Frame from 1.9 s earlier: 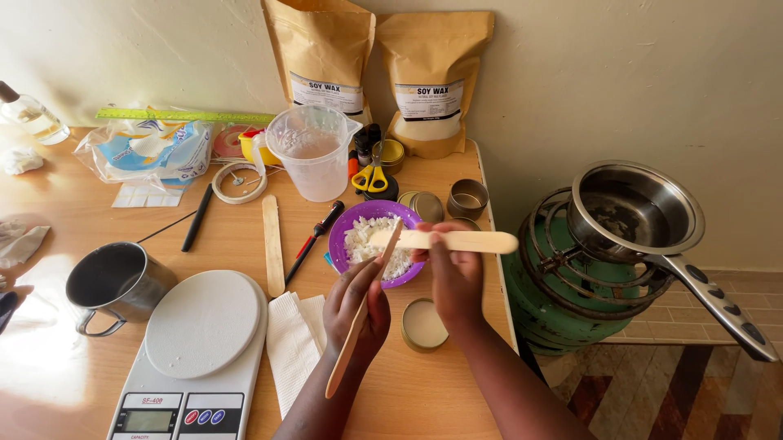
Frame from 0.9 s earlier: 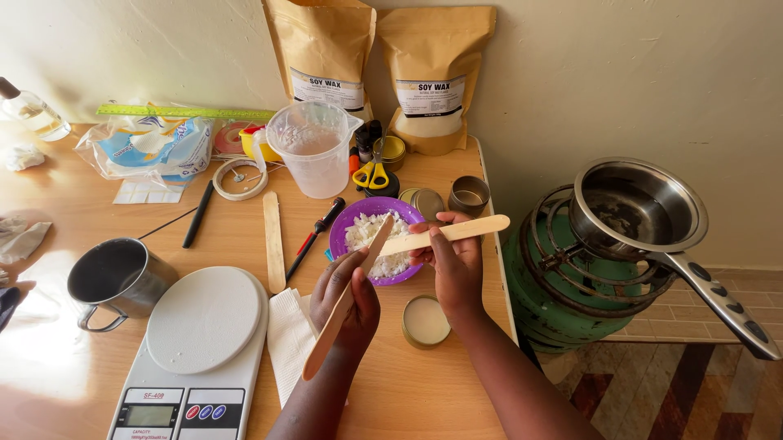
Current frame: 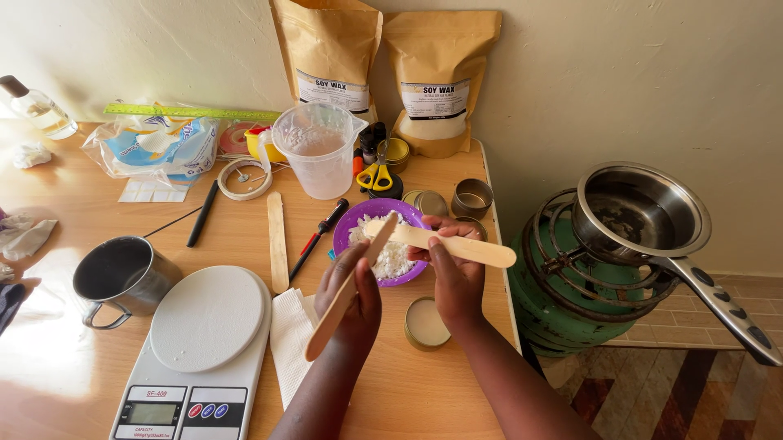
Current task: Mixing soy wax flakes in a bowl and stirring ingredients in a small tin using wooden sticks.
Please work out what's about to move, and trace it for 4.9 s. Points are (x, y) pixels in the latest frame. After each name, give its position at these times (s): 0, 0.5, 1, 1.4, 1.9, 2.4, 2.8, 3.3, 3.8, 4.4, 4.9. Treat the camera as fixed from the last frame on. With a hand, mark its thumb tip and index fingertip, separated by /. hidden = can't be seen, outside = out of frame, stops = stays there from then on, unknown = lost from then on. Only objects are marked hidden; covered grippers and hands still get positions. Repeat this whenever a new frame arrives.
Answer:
wide wooden craft stick: (351, 287) (374, 296) (376, 287) (382, 287) (349, 272) (337, 276) (387, 294) (368, 276) (364, 264) (332, 263) (306, 256)
wide wooden craft stick: (440, 243) (432, 244) (431, 242) (440, 240) (457, 238) (438, 240) (432, 238) (457, 244) (465, 241) (448, 240) (371, 290)
left hand: (359, 262)/(366, 245) (389, 273)/(387, 252) (391, 265)/(387, 246) (397, 262)/(400, 246) (359, 246)/(355, 231) (349, 251)/(348, 235) (403, 269)/(404, 255) (377, 253)/(376, 239) (377, 242)/(375, 233) (343, 246)/(343, 235) (306, 243)/(315, 235)
right hand: (434, 237)/(445, 234) (442, 240)/(437, 239) (437, 240)/(437, 236) (453, 239)/(453, 232) (467, 236)/(471, 229) (443, 239)/(449, 230) (446, 241)/(452, 234) (475, 244)/(479, 238) (477, 245)/(486, 236) (460, 236)/(470, 229) (371, 297)/(351, 292)

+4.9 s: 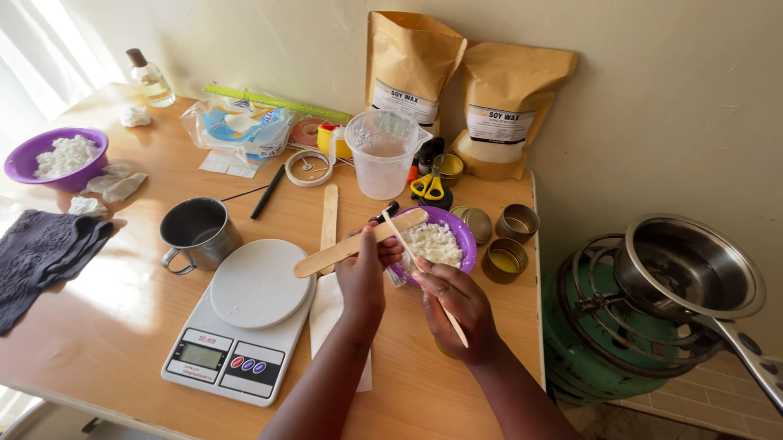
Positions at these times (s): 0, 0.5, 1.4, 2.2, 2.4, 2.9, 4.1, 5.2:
wide wooden craft stick: (361, 242) (362, 242) (357, 242) (371, 240) (369, 241) (365, 244) (359, 242) (417, 273)
wide wooden craft stick: (425, 279) (426, 276) (439, 275) (440, 267) (426, 274) (444, 261) (452, 259) (493, 249)
left hand: (364, 230)/(372, 225) (371, 228)/(376, 226) (365, 225)/(370, 224) (352, 224)/(383, 224) (350, 226)/(380, 224) (349, 230)/(379, 226) (346, 230)/(373, 226) (421, 260)/(435, 243)
right hand: (422, 286)/(407, 277) (421, 287)/(404, 277) (433, 279)/(420, 272) (435, 274)/(428, 266) (418, 286)/(410, 276) (437, 268)/(431, 260) (444, 263)/(441, 256) (526, 240)/(510, 254)

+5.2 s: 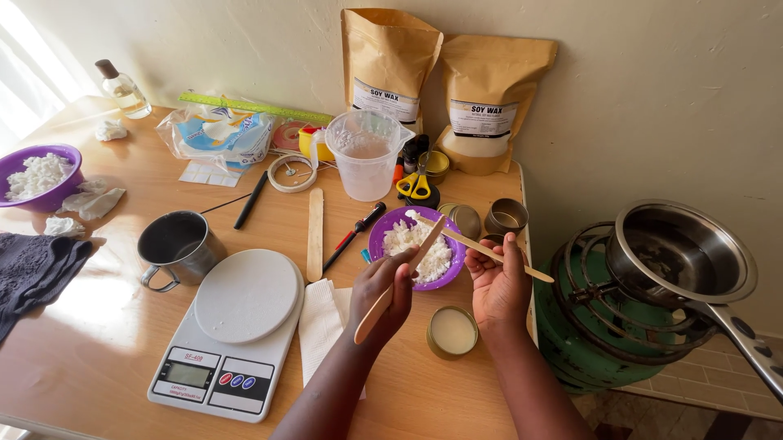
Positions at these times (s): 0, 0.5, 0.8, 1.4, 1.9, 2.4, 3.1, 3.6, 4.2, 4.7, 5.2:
wide wooden craft stick: (401, 279) (356, 254) (356, 254) (357, 253) (351, 251) (339, 249) (348, 238) (361, 247) (354, 245) stops
wide wooden craft stick: (481, 247) (455, 257) (403, 281) (424, 274) (402, 285) (452, 256) (477, 244) (409, 273) (446, 253) (424, 264) (424, 266)
left hand: (405, 264)/(418, 246) (342, 238)/(367, 235) (344, 239)/(360, 245) (345, 235)/(361, 241) (331, 238)/(353, 240) (320, 233)/(343, 234) (330, 225)/(349, 227) (350, 231)/(366, 235) (339, 229)/(357, 233) stops
right hand: (514, 236)/(498, 252) (455, 260)/(452, 250) (401, 299)/(385, 276) (421, 278)/(411, 268) (402, 298)/(387, 286) (460, 252)/(460, 246) (486, 246)/(482, 234) (409, 283)/(403, 271) (445, 258)/(444, 252) (422, 270)/(419, 269) (421, 271)/(419, 266)

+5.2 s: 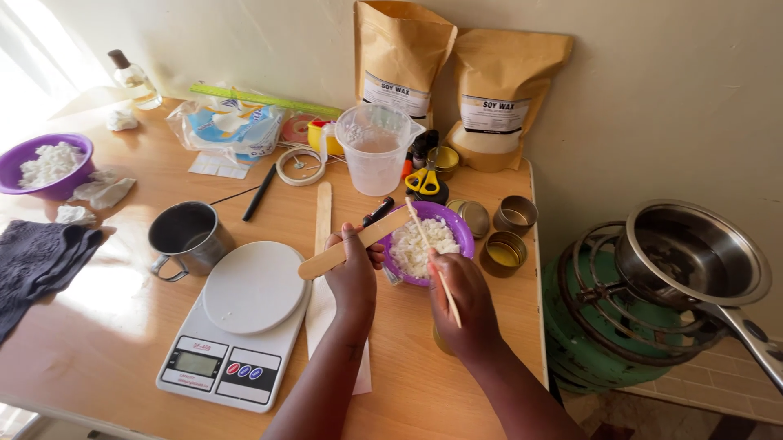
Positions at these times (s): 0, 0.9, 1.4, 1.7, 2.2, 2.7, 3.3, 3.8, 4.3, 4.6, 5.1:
wide wooden craft stick: (356, 241) (356, 242) (356, 242) (355, 241) (365, 234) (367, 233) (371, 234) (364, 228) stops
wide wooden craft stick: (433, 262) (436, 259) (449, 258) (406, 285) (462, 247) (423, 270) (475, 243) (467, 246) (423, 267) (457, 249) (419, 268)
left hand: (344, 226)/(361, 231) (341, 227)/(360, 230) (340, 224)/(360, 229) (341, 224)/(360, 233) (358, 217)/(365, 223) (354, 216)/(369, 219) (373, 225)/(371, 215) (356, 215)/(371, 218) (344, 228)/(359, 216) (347, 225)/(363, 212) (326, 226)/(365, 220)
right hand: (430, 267)/(428, 261) (433, 265)/(431, 260) (447, 265)/(443, 260) (409, 297)/(399, 281) (458, 254)/(457, 245) (420, 285)/(414, 270) (472, 248)/(471, 230) (466, 248)/(460, 228) (425, 283)/(413, 262) (454, 257)/(447, 232) (421, 284)/(416, 257)

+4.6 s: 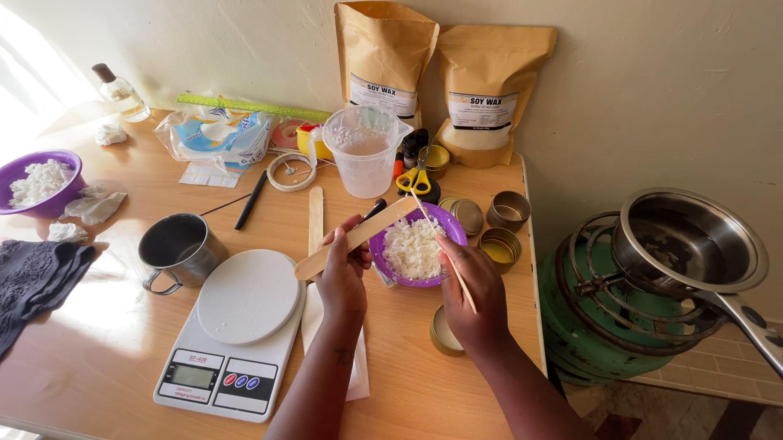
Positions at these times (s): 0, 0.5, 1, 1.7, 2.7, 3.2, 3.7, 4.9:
wide wooden craft stick: (356, 237) (352, 239) (347, 242) (332, 243) (339, 242) (339, 243) (318, 241) (325, 244)
wide wooden craft stick: (444, 251) (408, 272) (441, 250) (411, 268) (409, 270) (420, 264) (437, 257) (452, 249)
left hand: (337, 230)/(352, 217) (315, 233)/(355, 224) (313, 234)/(354, 227) (298, 237)/(340, 228) (307, 233)/(344, 224) (306, 233)/(343, 224) (286, 239)/(319, 226) (292, 239)/(325, 226)
right hand: (442, 258)/(434, 234) (411, 287)/(404, 260) (439, 261)/(439, 237) (411, 284)/(401, 256) (408, 284)/(395, 261) (417, 274)/(406, 250) (439, 263)/(432, 244) (512, 238)/(521, 232)

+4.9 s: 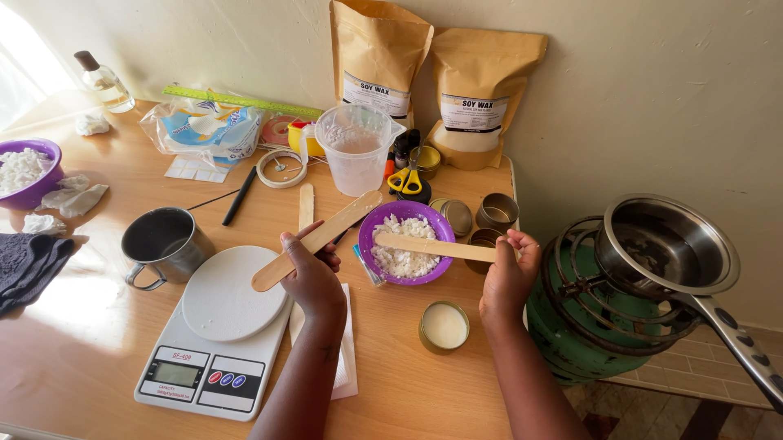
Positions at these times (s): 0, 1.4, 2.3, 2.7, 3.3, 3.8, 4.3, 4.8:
wide wooden craft stick: (317, 241) (521, 264) (510, 268) (510, 267) (504, 266) (501, 267) (493, 267) (474, 269)
left hand: (284, 236)/(317, 223) (436, 372)/(405, 338) (463, 358)/(456, 301) (443, 356)/(456, 304) (444, 356)/(456, 309) (444, 356)/(456, 308) (442, 353)/(455, 309) (444, 355)/(450, 313)
right hand: (502, 240)/(511, 233) (520, 268)/(525, 256) (525, 246)/(508, 246) (526, 241)/(502, 248) (521, 237)/(500, 250) (519, 236)/(498, 250) (508, 233)/(491, 251) (481, 234)/(467, 253)

